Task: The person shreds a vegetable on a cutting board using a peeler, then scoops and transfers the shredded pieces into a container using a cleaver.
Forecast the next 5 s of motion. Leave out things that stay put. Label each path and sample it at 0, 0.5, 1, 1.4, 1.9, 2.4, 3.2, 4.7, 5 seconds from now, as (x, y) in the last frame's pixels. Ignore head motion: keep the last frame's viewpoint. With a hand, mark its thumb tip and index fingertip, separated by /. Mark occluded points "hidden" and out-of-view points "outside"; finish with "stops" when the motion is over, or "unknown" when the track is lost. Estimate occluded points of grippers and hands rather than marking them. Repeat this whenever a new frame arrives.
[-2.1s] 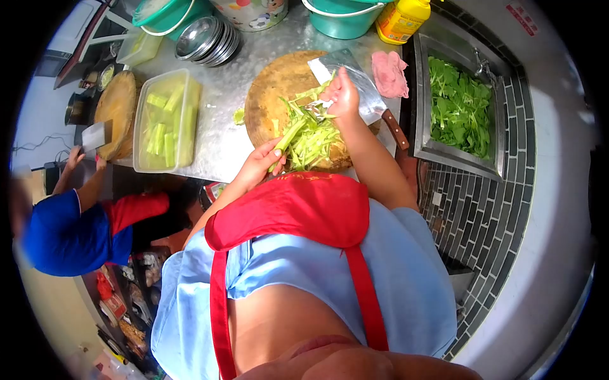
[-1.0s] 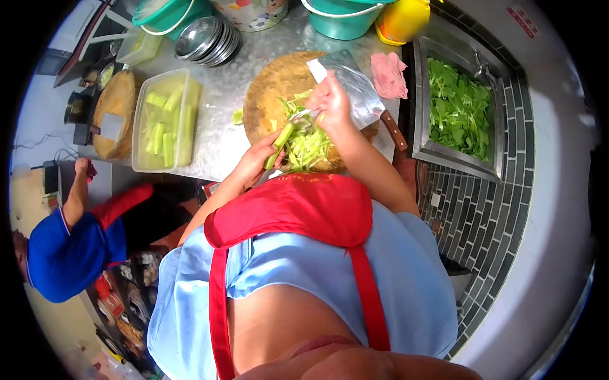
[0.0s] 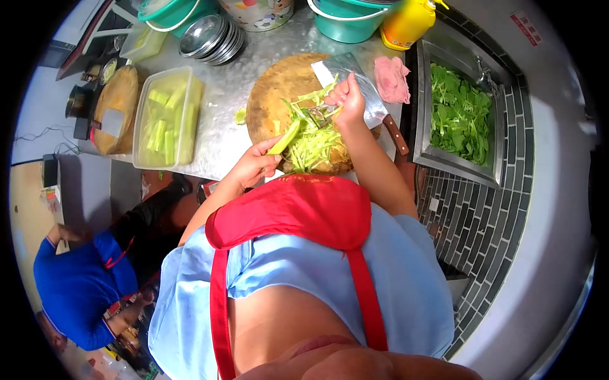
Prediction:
metal peeler with white handle: (321, 114) (315, 118) (315, 116) (298, 126) (290, 133) (292, 130) (318, 115) (314, 125) (301, 122)
pale green vegetable stalk: (285, 141) (283, 145) (283, 151) (282, 153) (278, 154) (280, 151) (284, 140) hidden hidden
left hand: (279, 160)/(287, 139) (275, 158)/(285, 141) (274, 159)/(285, 143) (274, 162)/(288, 144) (285, 162)/(292, 138) (285, 166)/(292, 136) (281, 166)/(287, 138) (184, 119)/(174, 108) (286, 127)/(290, 108)
right hand: (349, 73)/(346, 95) (344, 76)/(340, 96) (342, 75)/(337, 95) (324, 79)/(323, 101) (314, 84)/(312, 105) (315, 84)/(312, 101) (350, 76)/(343, 93) (326, 80)/(315, 86) (329, 71)/(315, 81)

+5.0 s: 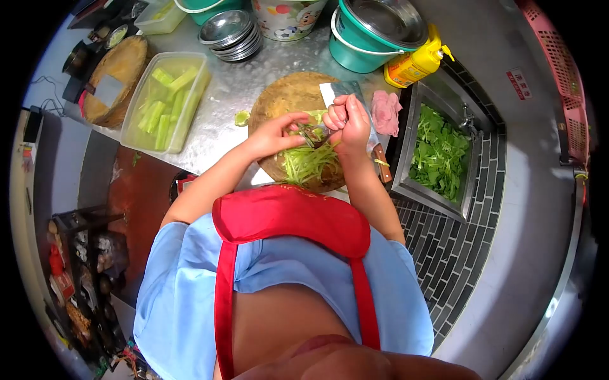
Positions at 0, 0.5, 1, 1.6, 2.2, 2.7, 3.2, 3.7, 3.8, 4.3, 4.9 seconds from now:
cleaver with wooden handle: (358, 104) (358, 104) (358, 104) (358, 104) (358, 104) (354, 122) (377, 144) (377, 150) (373, 149) (376, 143) (342, 142)
left hand: (298, 137)/(304, 120) (321, 137)/(318, 133) (292, 136)/(288, 135) (271, 131)/(270, 130) (270, 131)/(269, 129) (277, 128)/(275, 125) (308, 143)/(309, 139) (342, 201)/(346, 195) (341, 202)/(345, 197) (321, 135)/(324, 131) (308, 113)/(309, 112)
right hand: (354, 96)/(340, 102) (336, 93)/(327, 98) (293, 92)/(288, 85) outside (330, 33)/(334, 28) (373, 159)/(375, 158) (390, 180)/(393, 177) (387, 187)/(388, 181) (382, 190)/(383, 183) (389, 182)/(389, 171) (372, 175)/(368, 169)

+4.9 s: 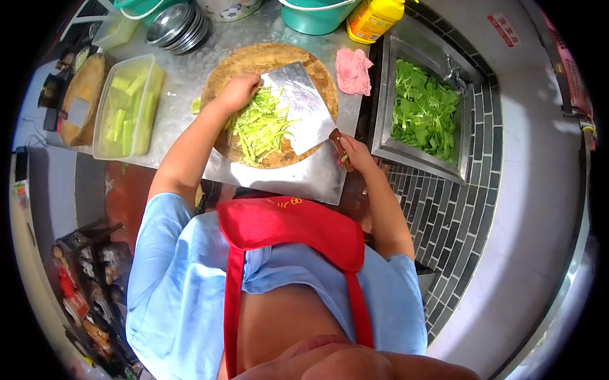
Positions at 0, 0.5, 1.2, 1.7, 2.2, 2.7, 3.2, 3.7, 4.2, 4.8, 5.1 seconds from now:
cleaver with wooden handle: (301, 109) (296, 99) (314, 110) (270, 141) (190, 191) (158, 217) (154, 200) (152, 203) (143, 205) (213, 140) (275, 116)
pile of green vegetable shreds: (260, 124) (260, 125) (267, 120) (250, 122) (176, 177) (150, 215) (164, 201) (171, 203) stops
left hand: (256, 85)/(257, 84) (253, 102)/(252, 98) (267, 146)/(243, 112) (263, 127)/(241, 111) (174, 182)/(155, 180) (165, 204)/(159, 196) (149, 202)/(142, 200) (143, 203)/(141, 201) (141, 203)/(139, 199) (170, 162)/(168, 152) (195, 136)/(194, 128)
right hand: (342, 140)/(338, 135) (287, 130)/(292, 110) (343, 157)/(343, 152) (295, 186)/(299, 179) (231, 210)/(230, 200) (175, 222)/(177, 217) (178, 213)/(178, 203) (182, 218)/(181, 206) (179, 219)/(176, 203) (256, 195)/(257, 177) (301, 177)/(302, 165)

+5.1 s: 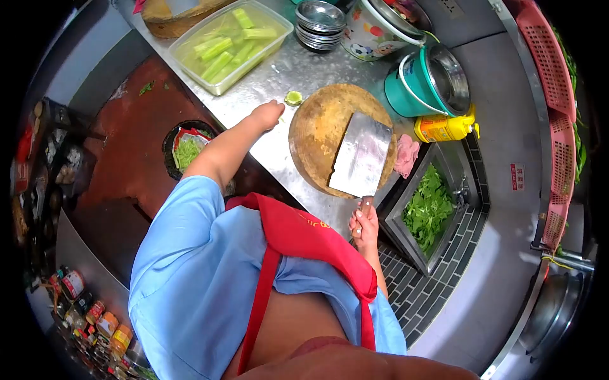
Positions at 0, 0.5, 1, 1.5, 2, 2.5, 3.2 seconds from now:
small round vegetable end piece: (293, 98) (293, 98) (293, 98) (298, 101) (205, 136) hidden hidden
left hand: (276, 120)/(279, 113) (222, 135)/(222, 130) (235, 120)/(235, 116) (291, 106)/(298, 97) (211, 143)/(204, 126) outside unknown
right hand: (358, 212)/(359, 203) (361, 211)/(361, 204) (358, 209)/(358, 204) (358, 208)/(358, 206) (366, 205)/(369, 205) (368, 197)/(367, 200) (365, 193)/(368, 205)

